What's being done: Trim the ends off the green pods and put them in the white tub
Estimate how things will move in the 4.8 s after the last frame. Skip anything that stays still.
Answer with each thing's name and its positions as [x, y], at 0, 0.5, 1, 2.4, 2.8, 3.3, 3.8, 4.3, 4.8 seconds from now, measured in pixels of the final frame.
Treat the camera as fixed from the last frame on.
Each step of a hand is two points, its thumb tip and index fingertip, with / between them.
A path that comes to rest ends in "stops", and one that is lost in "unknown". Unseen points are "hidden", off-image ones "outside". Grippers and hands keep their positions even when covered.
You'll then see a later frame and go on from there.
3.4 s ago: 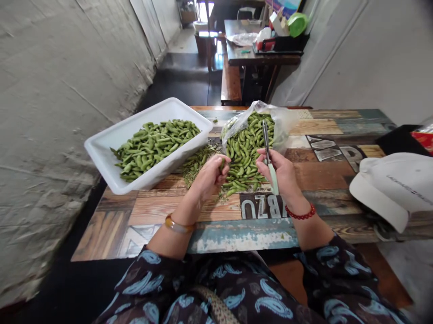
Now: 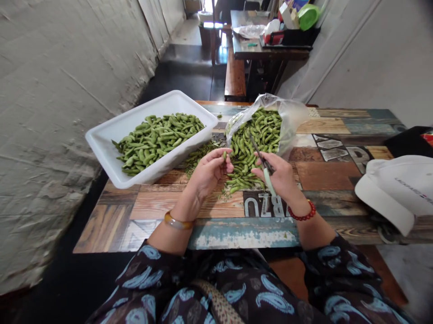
scissors with pale green handles: [264, 165] [265, 163] [258, 168] [255, 173] [256, 174] [257, 168] stops
green bean pod: hidden [240, 170] [232, 161] [230, 169] [230, 169] [218, 158] [222, 161] [232, 169] [233, 164]
left hand: [229, 160]/[230, 154] [243, 173]/[249, 169] [240, 163]/[238, 165] [245, 173]/[245, 171] [244, 172]/[242, 173] [230, 156]/[223, 158] [233, 160]/[227, 161] [246, 170]/[244, 166] [239, 163]/[238, 162]
right hand: [251, 170]/[253, 155] [252, 168]/[255, 154] [247, 178]/[248, 160] [249, 183]/[245, 166] [250, 184]/[245, 169] [246, 181]/[248, 159] [244, 182]/[247, 160] [244, 181]/[246, 161] [243, 184]/[245, 162]

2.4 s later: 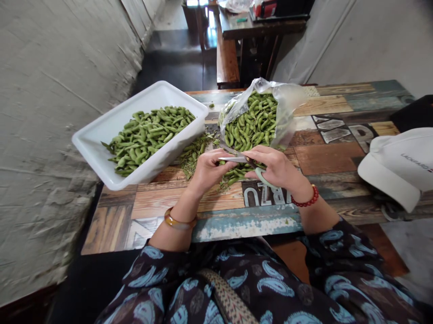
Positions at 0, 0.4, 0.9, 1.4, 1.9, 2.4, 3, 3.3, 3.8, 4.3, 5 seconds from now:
scissors with pale green handles: [250, 163] [252, 164] [252, 158] [250, 158] [251, 158] [249, 159] [248, 159] [261, 159] [260, 156] [255, 157] [250, 159]
green bean pod: [224, 161] [224, 161] [210, 151] [215, 154] [226, 161] [226, 156] [226, 159] [216, 150] hidden hidden hidden
green bean pod: hidden hidden hidden hidden hidden hidden hidden hidden [242, 175] [216, 156] [222, 158]
left hand: [239, 164]/[240, 162] [238, 164]/[237, 164] [223, 148]/[216, 150] [226, 152]/[220, 153] [240, 161]/[238, 157] [232, 154]/[231, 153] [238, 156]/[238, 157] [224, 153]/[220, 151] [247, 177]/[247, 177] [231, 153]/[228, 157] [236, 157]/[232, 161]
right hand: [246, 174]/[239, 157] [246, 175]/[241, 160] [242, 172]/[242, 149] [240, 173]/[241, 151] [240, 172]/[241, 151] [239, 176]/[240, 153] [240, 175]/[238, 157] [246, 164]/[246, 148] [247, 160]/[247, 145] [243, 170]/[244, 150] [241, 176]/[241, 155]

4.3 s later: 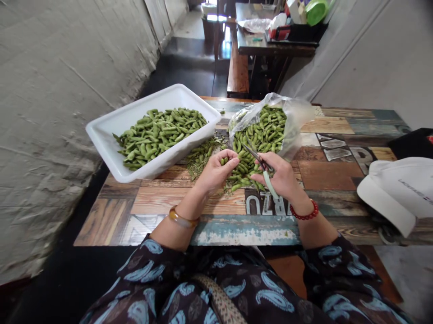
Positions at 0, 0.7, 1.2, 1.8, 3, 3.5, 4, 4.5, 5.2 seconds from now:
green bean pod: hidden hidden hidden hidden [246, 175] [227, 160] [229, 163] [227, 157] [226, 158]
left hand: [242, 159]/[237, 163] [245, 164]/[240, 167] [236, 157]/[230, 156] [242, 162]/[236, 161] [247, 179]/[245, 180] [241, 160]/[238, 164] [243, 162]/[241, 166] [239, 159]/[231, 161] [239, 156]/[232, 156]

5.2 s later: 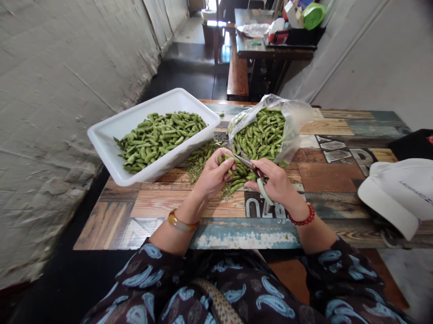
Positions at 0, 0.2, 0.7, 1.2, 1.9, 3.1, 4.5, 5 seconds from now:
scissors with pale green handles: [256, 171] [256, 171] [263, 168] [264, 167] [257, 170] stops
green bean pod: [225, 160] [227, 160] [214, 158] hidden hidden hidden hidden hidden
green bean pod: hidden hidden hidden [235, 175] [225, 164] [220, 159] [221, 160] [225, 159]
left hand: [238, 159]/[232, 159] [238, 160]/[232, 159] [228, 156]/[223, 159] [239, 182]/[236, 180] [241, 163]/[240, 168] [234, 159]/[231, 158] [236, 161]/[234, 160] [232, 159]/[229, 157]
right hand: [245, 185]/[247, 165] [246, 185]/[246, 166] [251, 175]/[253, 158] [252, 173]/[253, 156] [246, 184]/[247, 163] [247, 181]/[251, 160] [246, 183]/[247, 163] [248, 179]/[249, 161]

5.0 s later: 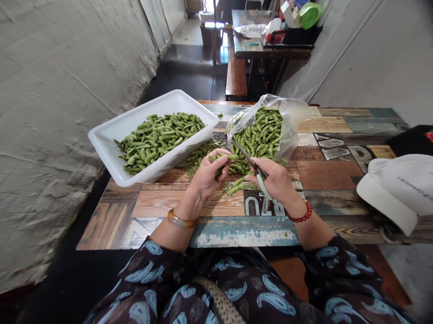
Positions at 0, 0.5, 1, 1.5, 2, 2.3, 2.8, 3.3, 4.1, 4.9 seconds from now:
scissors with pale green handles: [256, 169] [271, 160] [275, 158] [273, 160] [270, 161] [263, 162] [269, 161] [252, 168] [255, 167] [248, 172]
green bean pod: [223, 157] [175, 123] hidden hidden hidden hidden hidden hidden hidden hidden
green bean pod: hidden hidden hidden [242, 177] [243, 164] [245, 168] [236, 166] [230, 160] [230, 164] [230, 169]
handful of green pods: [219, 171] [179, 133] hidden hidden hidden hidden hidden hidden hidden hidden
left hand: [230, 157]/[228, 156] [188, 118]/[183, 121] [228, 166]/[228, 167] [239, 182]/[241, 183] [251, 167]/[246, 164] [253, 171]/[247, 170] [249, 169]/[245, 167] [241, 164]/[239, 163] [243, 165]/[241, 166] [244, 168]/[246, 173]
right hand: [246, 177]/[247, 159] [256, 165]/[259, 149] [260, 161]/[263, 147] [259, 163]/[261, 147] [254, 167]/[256, 152] [250, 169]/[250, 157] [255, 166]/[256, 150] [244, 183]/[243, 162] [247, 177]/[246, 159] [245, 181]/[240, 163]

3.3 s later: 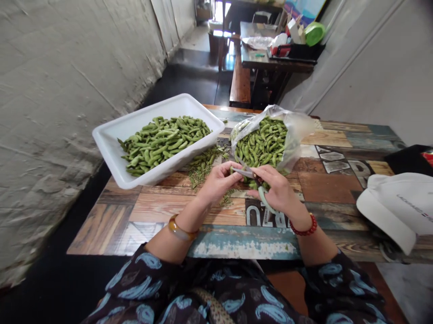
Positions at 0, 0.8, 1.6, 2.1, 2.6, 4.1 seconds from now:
green bean pod: [235, 170] [235, 174] [234, 179] hidden hidden [235, 174]
left hand: [246, 175]/[244, 174] [248, 176]/[245, 176] [248, 179]/[250, 184] [250, 179]/[241, 190] [252, 187]/[253, 195] [241, 172]/[242, 169]
right hand: [247, 194]/[247, 172] [250, 188]/[250, 169] [248, 191]/[244, 173] [249, 191]/[244, 174] [250, 194]/[244, 176] [243, 185]/[244, 179]

